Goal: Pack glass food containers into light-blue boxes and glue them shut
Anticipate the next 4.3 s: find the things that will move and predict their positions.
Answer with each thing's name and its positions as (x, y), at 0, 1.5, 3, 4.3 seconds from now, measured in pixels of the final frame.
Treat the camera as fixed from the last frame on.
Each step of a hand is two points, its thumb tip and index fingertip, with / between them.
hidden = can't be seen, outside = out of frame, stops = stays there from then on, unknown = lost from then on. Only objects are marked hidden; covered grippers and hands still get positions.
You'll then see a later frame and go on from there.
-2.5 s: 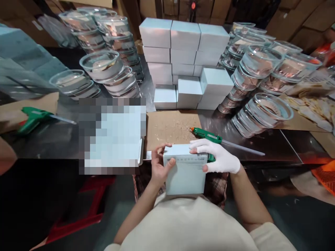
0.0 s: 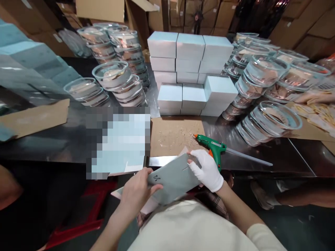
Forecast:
light-blue box: (170, 180) (188, 175) (189, 178) (187, 184)
green hot glue gun: (212, 146) (212, 146) (200, 168) (214, 145)
left hand: (158, 179)/(150, 174) (180, 187)/(174, 166) (186, 168)/(183, 162) (175, 172)/(169, 160)
right hand: (190, 160)/(188, 155) (207, 168)/(205, 157) (194, 175)/(197, 175) (205, 182)/(193, 163)

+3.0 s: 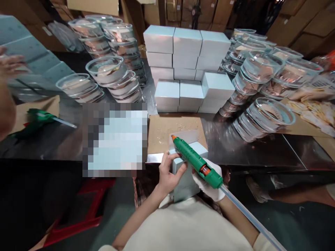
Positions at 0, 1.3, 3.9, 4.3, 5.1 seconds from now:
light-blue box: (187, 173) (185, 178) (186, 156) stops
green hot glue gun: (198, 162) (211, 140) (211, 140) (211, 140) (213, 143)
glass food container: (273, 114) (273, 114) (228, 130) (187, 153) hidden
left hand: (184, 163)/(181, 158) (173, 167)/(167, 156) (177, 172)/(168, 148) (170, 175)/(173, 154) (182, 167)/(176, 155)
right hand: (192, 170)/(195, 169) (202, 175)/(191, 158) (210, 145)/(239, 105) (214, 168)/(206, 143) (210, 153)/(215, 153)

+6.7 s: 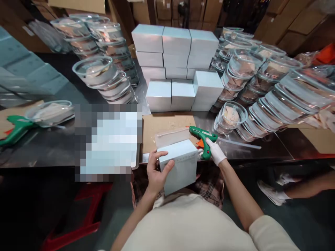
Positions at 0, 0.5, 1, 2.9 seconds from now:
light-blue box: (178, 165) (181, 171) (178, 166) (209, 70)
stack of flat light-blue boxes: (112, 142) (112, 142) (112, 142) (119, 140)
left hand: (171, 159)/(166, 155) (169, 159)/(158, 148) (159, 152)/(156, 152) (109, 135)/(94, 136)
right hand: (205, 137)/(202, 144) (200, 155)/(187, 146) (193, 166)/(197, 140) (170, 149)/(167, 146)

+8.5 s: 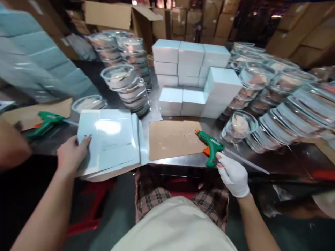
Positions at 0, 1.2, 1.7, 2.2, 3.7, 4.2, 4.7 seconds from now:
light-blue box: (106, 141) (173, 190) (177, 175) (187, 175) (185, 180) (182, 176) (184, 177)
green hot glue gun: (211, 145) (211, 145) (211, 145) (211, 145) hidden (218, 156) (205, 143)
left hand: (91, 128)/(82, 139) (165, 183)/(170, 172) (165, 186)/(165, 171) unknown
right hand: (223, 168)/(219, 159) (191, 185)/(184, 190) (208, 188)/(211, 167) (202, 171)/(201, 163) unknown

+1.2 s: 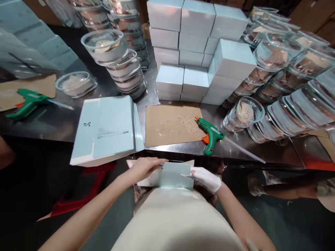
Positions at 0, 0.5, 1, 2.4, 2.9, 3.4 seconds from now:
light-blue box: (170, 176) (175, 161) (185, 162) (183, 168) (180, 164) (182, 165)
green hot glue gun: (211, 132) (211, 132) (211, 132) hidden (220, 144) (206, 130)
right hand: (189, 173)/(181, 176) (206, 175)/(210, 155) (202, 160)/(201, 151) unknown

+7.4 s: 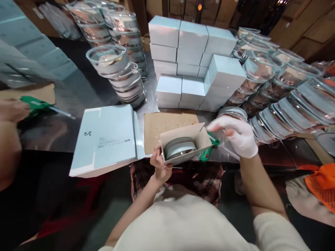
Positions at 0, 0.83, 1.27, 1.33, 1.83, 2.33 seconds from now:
light-blue box: (184, 146) (182, 150) (177, 165) (180, 165) (186, 168) (179, 166)
green hot glue gun: (211, 142) (209, 141) (222, 136) (230, 134) (197, 161) (218, 145)
left hand: (170, 167)/(160, 151) (177, 164)/(172, 152) (168, 160)/(166, 156) (172, 158)/(169, 154) (183, 158)/(180, 154) (172, 158)/(169, 154)
right hand: (217, 138)/(208, 132) (206, 149)/(210, 152) (217, 148)/(219, 151) (216, 151)/(218, 154) (193, 169)/(198, 170) (207, 150)/(206, 153)

